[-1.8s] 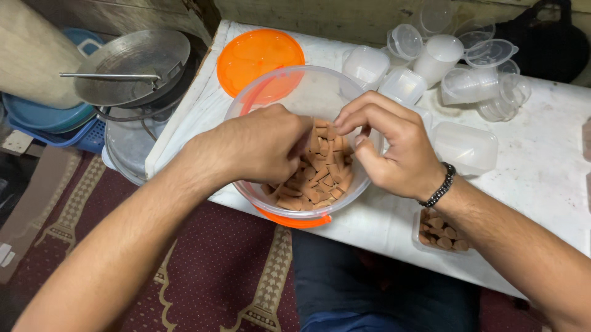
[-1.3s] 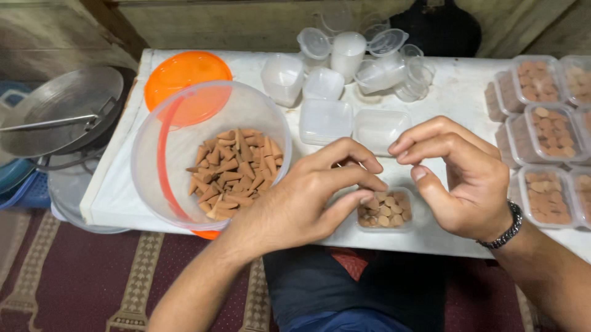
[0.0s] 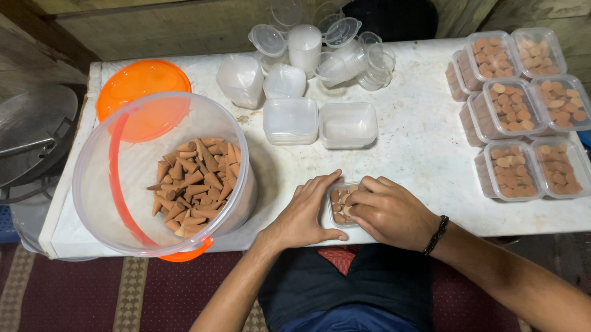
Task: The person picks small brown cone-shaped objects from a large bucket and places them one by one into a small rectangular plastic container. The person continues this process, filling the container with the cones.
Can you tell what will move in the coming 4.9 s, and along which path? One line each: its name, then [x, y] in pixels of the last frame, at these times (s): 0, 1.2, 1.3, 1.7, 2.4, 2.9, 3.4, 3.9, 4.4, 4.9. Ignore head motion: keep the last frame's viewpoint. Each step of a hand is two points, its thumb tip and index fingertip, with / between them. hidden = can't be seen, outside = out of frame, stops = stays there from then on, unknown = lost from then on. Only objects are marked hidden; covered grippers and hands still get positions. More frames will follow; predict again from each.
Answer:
left hand: [341, 239]/[341, 173] [341, 234]/[341, 173] [341, 234]/[341, 173] [334, 240]/[336, 174] [165, 198]/[177, 173] [168, 184]/[172, 181] [173, 182]/[189, 160] [180, 163]/[181, 171] [200, 173]/[203, 154] [199, 164]/[211, 140]
right hand: [349, 217]/[355, 216] [351, 215]/[355, 211] [353, 215]/[355, 211] [363, 204]/[366, 201] [273, 166]/[270, 161] [169, 136]/[158, 130] [181, 136]/[171, 132] stops

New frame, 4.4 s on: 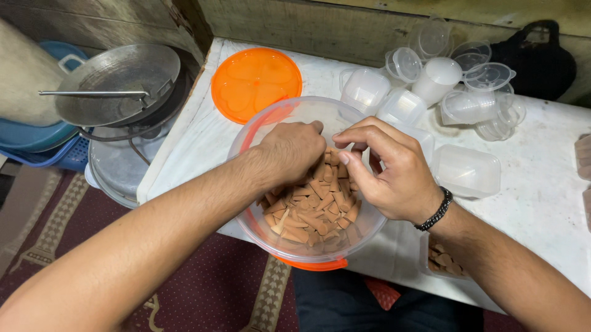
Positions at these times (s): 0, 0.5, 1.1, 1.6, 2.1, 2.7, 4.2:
small brown cone: hidden hidden [467, 243] [506, 274] [486, 273] [459, 263] [457, 257]
left hand: [304, 175]/[311, 156] [309, 166]/[325, 145] [462, 247]/[482, 249] [495, 278]/[503, 228] [448, 252]/[462, 209] [431, 265]/[447, 202] [437, 265]/[449, 205]
right hand: [343, 150]/[336, 142] [343, 150]/[337, 140] [505, 228]/[520, 207] [511, 285]/[519, 284] [492, 283]/[494, 285] [459, 278]/[465, 282] [476, 259]/[457, 257]

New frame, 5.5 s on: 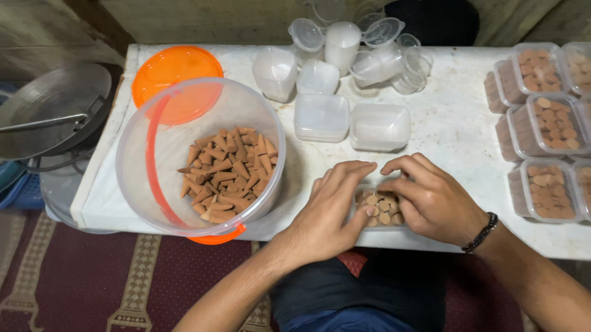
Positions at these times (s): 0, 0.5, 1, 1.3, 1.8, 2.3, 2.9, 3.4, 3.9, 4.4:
small brown cone: hidden hidden hidden hidden hidden hidden [276, 162] [386, 184] [367, 196] [361, 198]
left hand: [366, 211]/[375, 168] [220, 165]/[238, 141] [204, 175]/[216, 177] [221, 193]/[224, 195] [211, 218]/[214, 216] [206, 220]/[223, 219] [261, 173]/[242, 169] [355, 188]/[357, 185] [349, 185]/[350, 179] [350, 191]/[356, 186]
right hand: [404, 189]/[382, 190] [330, 158]/[305, 175] [237, 137]/[212, 146] [245, 135]/[220, 143] [245, 138]/[220, 143] [239, 134]/[222, 140] [300, 156]/[299, 151] [395, 190]/[396, 184] [378, 198]/[376, 198] [365, 204]/[371, 207]

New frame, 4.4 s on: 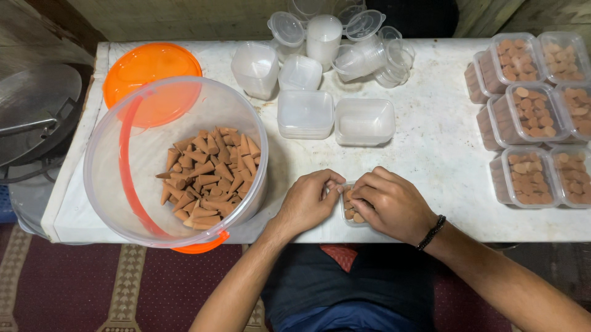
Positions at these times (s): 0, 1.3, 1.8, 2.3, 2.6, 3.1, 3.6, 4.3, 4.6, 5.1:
left hand: [338, 188]/[343, 182] [339, 185]/[338, 168] [338, 189]/[333, 164] [325, 234]/[330, 187] [185, 158]/[199, 135] [172, 164]/[186, 164] [179, 171]/[180, 179] [179, 165]/[191, 160] [186, 165]/[205, 168] [174, 183]/[186, 165]
right hand: [353, 200]/[359, 203] [384, 193]/[368, 195] [391, 193]/[371, 192] [370, 168]/[344, 176] [280, 143]/[258, 160] [225, 136]/[201, 152] [226, 137]/[209, 155] [228, 136]/[209, 154] [219, 129]/[199, 146] [220, 126]/[199, 135]

